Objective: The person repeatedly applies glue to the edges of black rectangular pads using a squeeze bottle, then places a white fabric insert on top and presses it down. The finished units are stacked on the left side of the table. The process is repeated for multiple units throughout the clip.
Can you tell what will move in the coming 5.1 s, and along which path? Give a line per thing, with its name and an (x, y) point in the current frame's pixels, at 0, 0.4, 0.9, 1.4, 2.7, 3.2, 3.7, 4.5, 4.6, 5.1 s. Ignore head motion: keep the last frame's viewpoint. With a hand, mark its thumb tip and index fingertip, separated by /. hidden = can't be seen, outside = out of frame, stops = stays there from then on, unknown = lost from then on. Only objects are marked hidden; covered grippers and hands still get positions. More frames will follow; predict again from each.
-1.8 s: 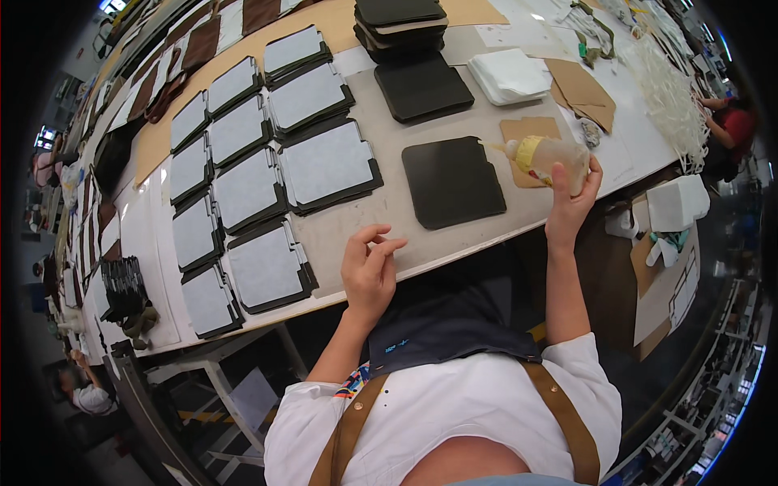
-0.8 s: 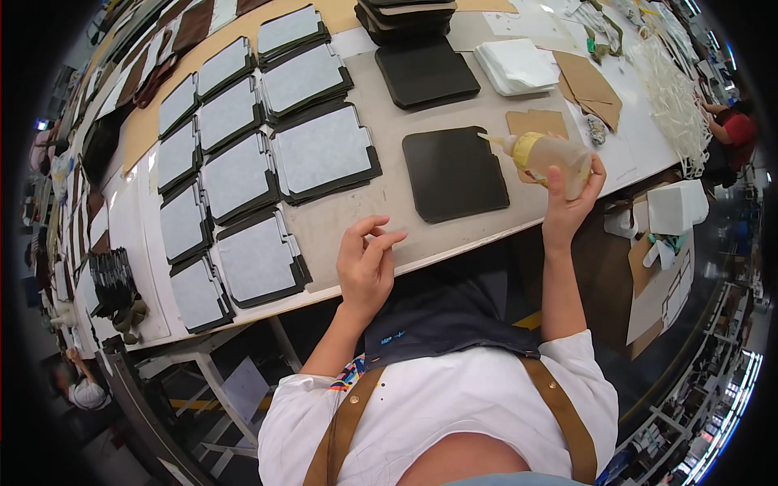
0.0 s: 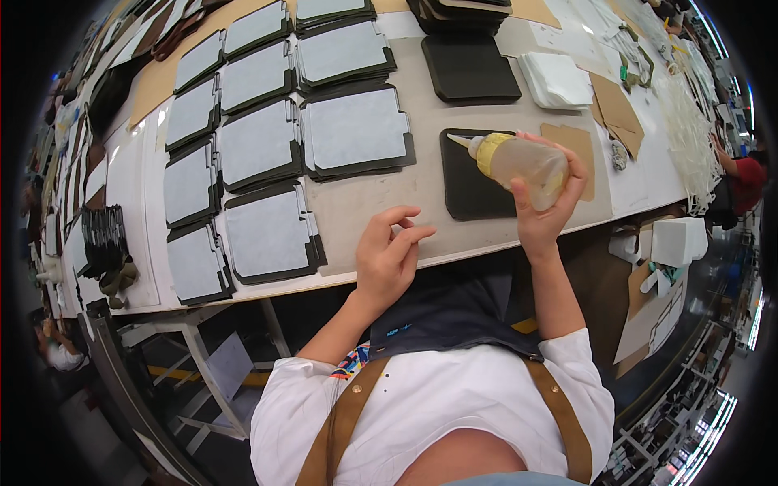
glue squeeze bottle with yellow band: (519, 164) (516, 118) (512, 122) (527, 164) (614, 147) (621, 158) (626, 173) (618, 232) (611, 250) (592, 260)
left hand: (407, 237)/(429, 232) (409, 237)/(429, 231) (409, 237)/(427, 229) (406, 237)/(425, 229) (399, 233)/(418, 227) (398, 233)/(418, 226) (396, 231)/(414, 227) stops
right hand: (506, 177)/(556, 145) (548, 129)/(559, 87) (544, 129)/(546, 87) (563, 174)/(543, 119) (608, 153)/(608, 119) (611, 164)/(614, 127) (615, 181)/(612, 137) (624, 249)/(623, 219) (608, 268)/(620, 242) (569, 280)/(608, 255)

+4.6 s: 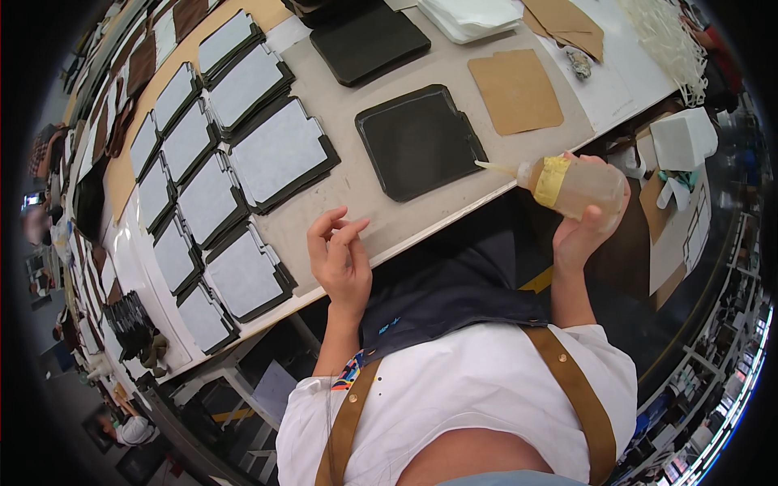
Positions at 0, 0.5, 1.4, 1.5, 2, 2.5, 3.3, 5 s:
glue squeeze bottle with yellow band: (576, 187) (545, 205) (600, 127) (586, 122) (584, 115) stops
white fabric insert: (473, 12) (473, 12) (473, 12) (473, 12) (471, 3) outside (367, 137) (421, 134)
left hand: (351, 232)/(362, 223) (349, 231)/(360, 222) (345, 235)/(356, 224) (347, 234)/(358, 223) (348, 228)/(358, 218) (350, 226)/(353, 212) (319, 156)/(351, 135) (389, 156)/(379, 134)
right hand: (594, 204)/(607, 164) (544, 234)/(593, 186) (623, 143)/(614, 126) (606, 132)/(619, 130) (474, 26)/(482, 24) outside (413, 151)/(428, 72) (447, 108)/(456, 108)

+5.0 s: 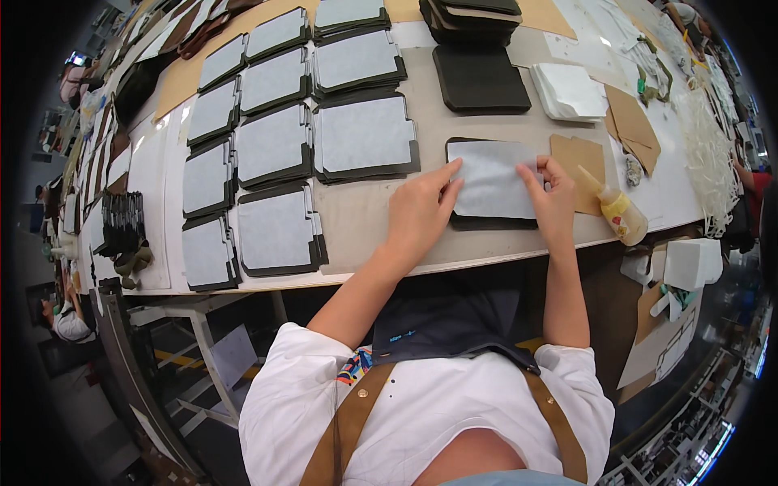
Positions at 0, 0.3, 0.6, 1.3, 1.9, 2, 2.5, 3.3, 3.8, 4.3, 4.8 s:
left hand: (458, 185)/(457, 163) (458, 185)/(454, 163) (458, 185)/(454, 163) (455, 187)/(452, 163) (454, 187)/(452, 163) (455, 188)/(453, 164) (470, 192)/(476, 155) (421, 215)/(469, 199) (426, 217)/(456, 184) (458, 249)/(477, 209) (447, 205)/(442, 190)
right hand: (520, 167)/(527, 169) (520, 167)/(528, 166) (523, 173)/(528, 158) (521, 176)/(523, 165) (522, 174)/(524, 163) (522, 174)/(524, 163) (494, 190)/(494, 158) (530, 223)/(526, 188) (511, 239)/(542, 179) (486, 265)/(496, 210) (505, 156)/(501, 138)

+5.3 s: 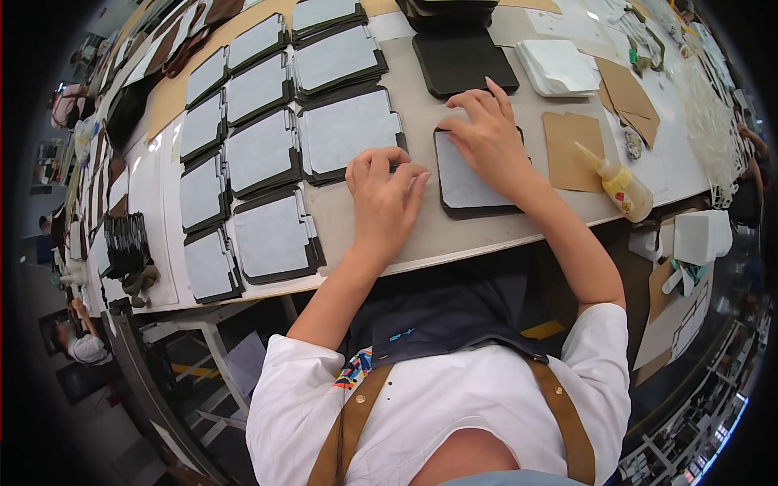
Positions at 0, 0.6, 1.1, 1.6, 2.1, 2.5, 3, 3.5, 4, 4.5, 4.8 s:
glue squeeze bottle with yellow band: (625, 191) (625, 191) (625, 191) (625, 191) (623, 194) (617, 181) (592, 175) (591, 177) (580, 177) (540, 171) (509, 161)
black rectangular pad: (479, 174) (441, 127) (342, 46) (339, 60) stops
white fabric insert: (477, 171) (440, 128) (342, 46) (337, 58) stops
left hand: (423, 179)/(418, 175) (405, 124)/(396, 125) (308, 44)/(303, 49) (295, 69)/(276, 59) (397, 142)/(399, 133) (419, 151)/(410, 149) (416, 146)/(402, 146) (415, 144)/(402, 143) stops
right hand: (456, 132)/(448, 127) (529, 130)/(535, 112) (546, 157)/(550, 145) (572, 161)/(580, 149) (634, 198)/(642, 186) (621, 193)/(654, 172) (590, 181)/(627, 165) (589, 182)/(626, 167) (576, 182)/(615, 164) (527, 181)/(575, 151) (499, 176)/(544, 132)

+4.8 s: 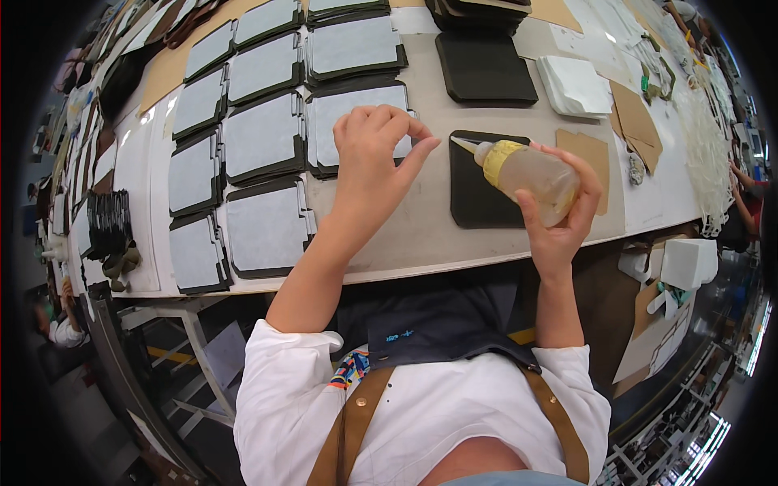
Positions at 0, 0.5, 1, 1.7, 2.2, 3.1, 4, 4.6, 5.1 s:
glue squeeze bottle with yellow band: (529, 177) (542, 132) (541, 146) (625, 156) (616, 151) (623, 177) (622, 198) (608, 274) (586, 276)
left hand: (429, 143)/(419, 140) (426, 141)/(416, 137) (425, 140)/(414, 136) (423, 141)/(410, 138) (421, 141)/(411, 138) (419, 140)/(405, 136) (417, 137)/(401, 135) stops
right hand: (515, 190)/(567, 153) (559, 142)/(579, 93) (558, 156)/(570, 104) (655, 170)/(641, 142) (631, 158)/(638, 129) (633, 192)/(642, 148) (633, 214)/(637, 163) (616, 298)/(632, 268) (581, 304)/(613, 275)

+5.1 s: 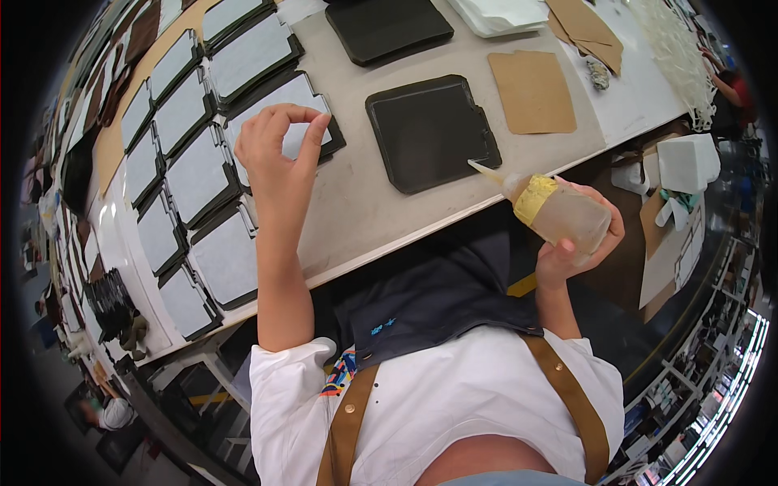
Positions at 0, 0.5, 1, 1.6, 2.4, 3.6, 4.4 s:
glue squeeze bottle with yellow band: (559, 211) (487, 224) (601, 131) (609, 133) stops
white fabric insert: (501, 12) (501, 12) (501, 12) outside (501, 1) (449, 142) (445, 129)
left hand: (323, 119)/(309, 121) (325, 120)/(311, 120) (329, 122)/(318, 125) (334, 124)/(322, 126) (494, 44)/(486, 13) (395, 103)/(422, 102) (406, 149)/(397, 103)
right hand: (566, 244)/(601, 198) (500, 271)/(549, 186) (626, 146)/(644, 146) (495, 15)/(503, 18) outside (484, 124)/(473, 110) (481, 120)/(483, 119)

